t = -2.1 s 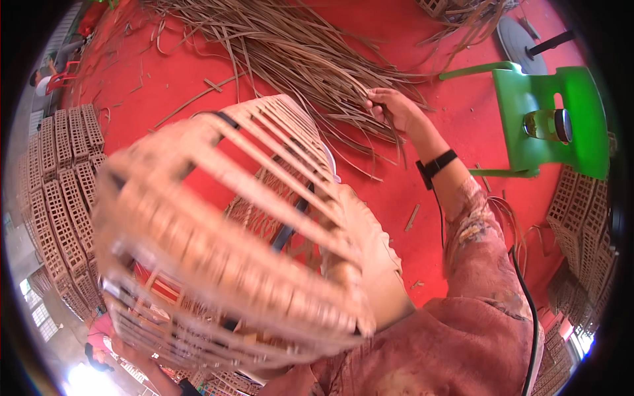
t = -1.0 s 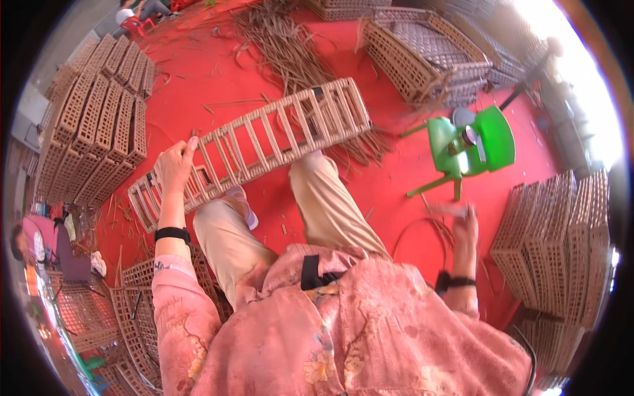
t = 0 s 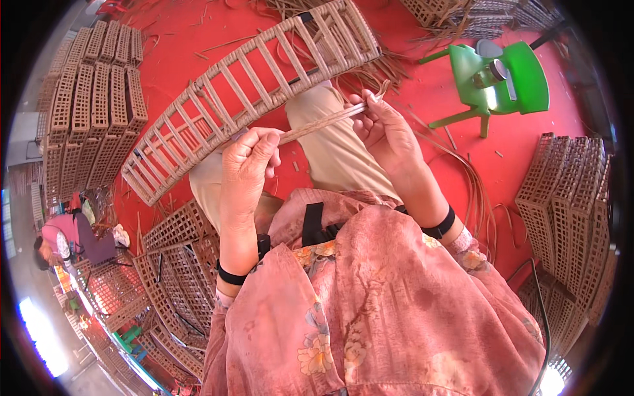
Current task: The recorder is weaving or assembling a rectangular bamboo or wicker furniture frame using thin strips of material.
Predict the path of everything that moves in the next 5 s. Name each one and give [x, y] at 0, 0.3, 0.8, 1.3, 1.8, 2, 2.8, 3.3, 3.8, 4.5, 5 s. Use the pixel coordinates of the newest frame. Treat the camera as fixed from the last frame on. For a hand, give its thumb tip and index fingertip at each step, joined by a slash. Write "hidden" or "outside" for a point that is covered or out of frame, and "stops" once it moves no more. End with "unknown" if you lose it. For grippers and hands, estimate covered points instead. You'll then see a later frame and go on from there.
rectangular woven wicker frame: [243, 87] [243, 87] [243, 87] [243, 87] [243, 87] [243, 87] [243, 87] [243, 87] [243, 87] [244, 76] [256, 66]
pair of long thin wicker strips: [325, 121] [316, 127] [301, 143] [305, 139] [298, 137] [296, 144] [291, 145] [301, 147] [300, 159] [372, 32] [403, 32]
left hand: [274, 133]/[284, 138] [275, 136]/[284, 140] [284, 147]/[283, 134] [283, 145]/[278, 141] [263, 133]/[271, 148] [262, 133]/[273, 145] [262, 138]/[279, 144] [286, 147]/[282, 146] [284, 153]/[280, 151] [230, 129]/[221, 120] [234, 107]/[227, 96]
right hand: [374, 95]/[365, 95] [358, 119]/[353, 124] [324, 149]/[312, 147] [321, 140]/[312, 154] [332, 134]/[327, 120] [316, 150]/[315, 137] [312, 146]/[317, 142] [314, 148]/[319, 146] [321, 168]/[319, 161] [368, 23]/[363, 28] [401, 29]/[394, 34]

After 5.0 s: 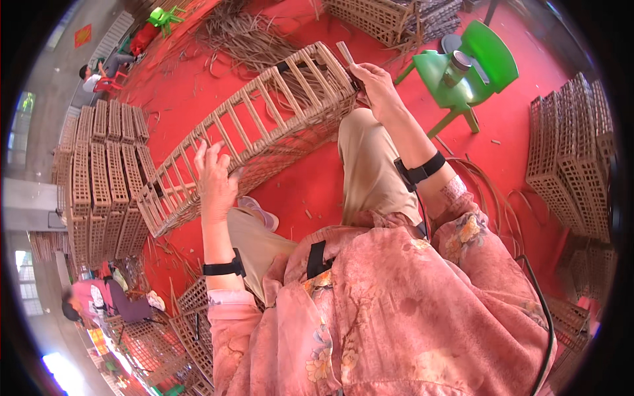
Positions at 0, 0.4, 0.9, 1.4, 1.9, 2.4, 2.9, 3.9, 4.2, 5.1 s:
rectangular woven wicker frame: [243, 134] [239, 148] [239, 155] [234, 158] [233, 161] stops
pair of long thin wicker strips: [352, 65] [390, 126] [342, 93] [341, 113] [341, 136] [348, 131] [348, 131] [347, 135] [340, 133] [333, 128]
left hand: [233, 173]/[225, 164] [219, 198]/[215, 186] [209, 204]/[208, 183] [210, 206]/[199, 176] [282, 196]/[268, 173] [311, 177]/[306, 148] [311, 172]/[300, 149] [321, 136]/[315, 129] stops
right hand: [349, 64]/[346, 70] [337, 94]/[332, 102] [348, 98]/[342, 103] unknown

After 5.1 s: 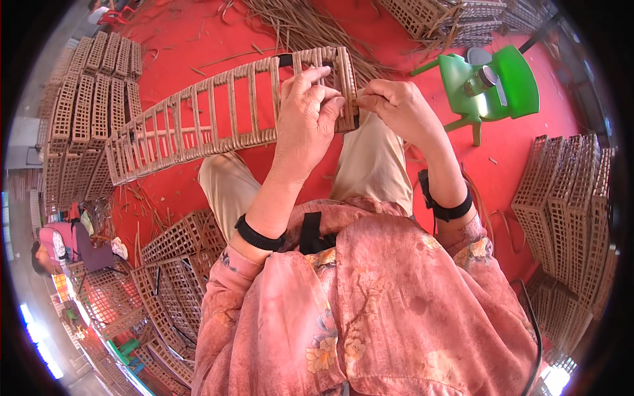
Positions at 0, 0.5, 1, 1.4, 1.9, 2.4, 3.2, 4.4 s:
rectangular woven wicker frame: [230, 109] [225, 112] [225, 111] [224, 113] [219, 117] [225, 115] stops
pair of long thin wicker strips: [355, 100] [353, 103] [340, 103] [330, 103] [320, 106] [305, 107] [277, 111] [253, 115]
left hand: [338, 103]/[335, 96] [308, 101]/[305, 98] [289, 106]/[289, 94] [293, 103]/[288, 101] [266, 110]/[264, 105] [248, 118]/[247, 110] [209, 131]/[209, 117] [180, 138]/[181, 119]
right hand: [365, 100]/[366, 99] [390, 107]/[389, 112] [377, 105]/[379, 109] [368, 102]/[368, 103] [380, 105]/[386, 108] [370, 105]/[374, 106] [369, 101]/[372, 99] [375, 102]/[379, 103]

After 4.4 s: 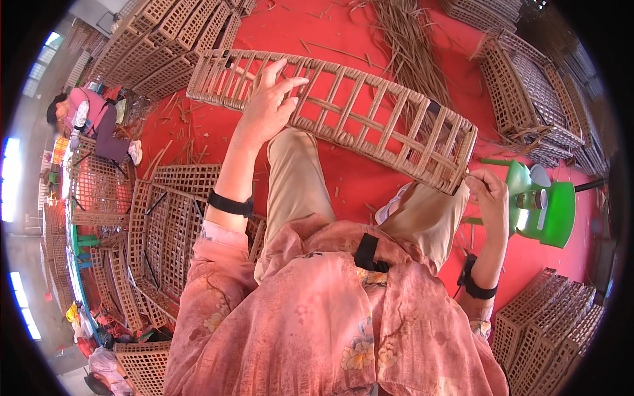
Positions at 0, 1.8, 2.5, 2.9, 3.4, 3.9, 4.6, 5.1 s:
rectangular woven wicker frame: [339, 106] [338, 101] [350, 95] [394, 107] [383, 106] stops
pair of long thin wicker strips: [374, 125] [353, 112] [365, 96] [397, 102] [216, 114] [365, 132] [357, 130] [338, 116]
left hand: [291, 97]/[305, 81] [265, 88]/[272, 76] [283, 74]/[282, 73] [352, 92]/[347, 92] [113, 144]/[109, 141] [333, 102]/[333, 99] [318, 112]/[317, 106] [297, 97]/[294, 89]
right hand: [467, 178]/[468, 180] [471, 176]/[471, 180] [483, 133]/[481, 134] [520, 137]/[522, 137] [235, 116]/[236, 88] [389, 163]/[386, 161] [389, 149]/[387, 153] [366, 126]/[367, 129]

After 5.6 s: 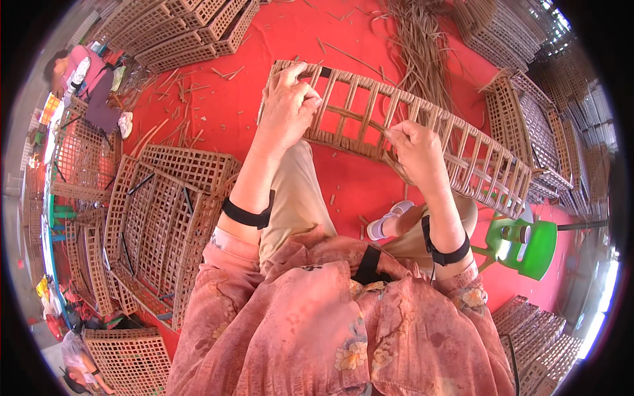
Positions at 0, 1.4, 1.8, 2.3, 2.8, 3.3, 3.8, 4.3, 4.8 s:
rectangular woven wicker frame: [406, 127] [399, 123] [413, 138] [411, 136] [411, 136] [414, 136] [408, 132] stops
pair of long thin wicker strips: [362, 120] [295, 102] [333, 117] [411, 145] [416, 143] [432, 148] [401, 136] [418, 143] [406, 140]
left hand: [318, 100]/[313, 95] [175, 93]/[174, 93] [144, 82]/[135, 76] [221, 123]/[218, 119] [235, 121]/[233, 115] [238, 105]/[238, 100] [243, 109]/[243, 102] [250, 107]/[246, 103] [253, 108]/[248, 103]
right hand: [388, 131]/[392, 136] [373, 149]/[386, 116] [386, 164]/[404, 144] [526, 215]/[527, 214] [526, 202]/[521, 203] [519, 205]/[512, 208] [527, 167]/[523, 166] [477, 189]/[488, 184] [456, 180]/[471, 173]

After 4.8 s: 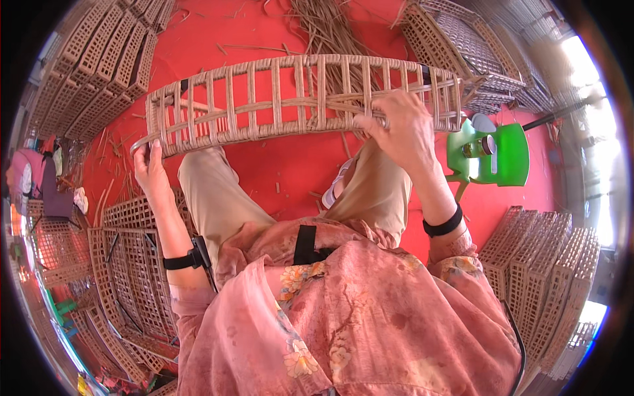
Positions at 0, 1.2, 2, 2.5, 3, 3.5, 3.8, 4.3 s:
rectangular woven wicker frame: [302, 96] [303, 91] [290, 86] [289, 89] [283, 90] stops
pair of long thin wicker strips: [292, 103] [197, 118] [183, 121] [165, 118] [160, 114] [148, 115] [133, 132] [151, 115]
left hand: [154, 142]/[151, 139] [161, 137]/[158, 135] [157, 129]/[152, 125] [151, 144]/[147, 135] [145, 139]/[140, 132] [142, 142]/[142, 134] [117, 153]/[127, 152] [125, 137]/[146, 108]
right hand: [362, 118]/[377, 104] [238, 124]/[251, 98] [199, 140]/[200, 123] [192, 131]/[193, 112] [192, 150]/[184, 134] [187, 147]/[180, 132] [191, 147]/[185, 132] [192, 141]/[185, 127]

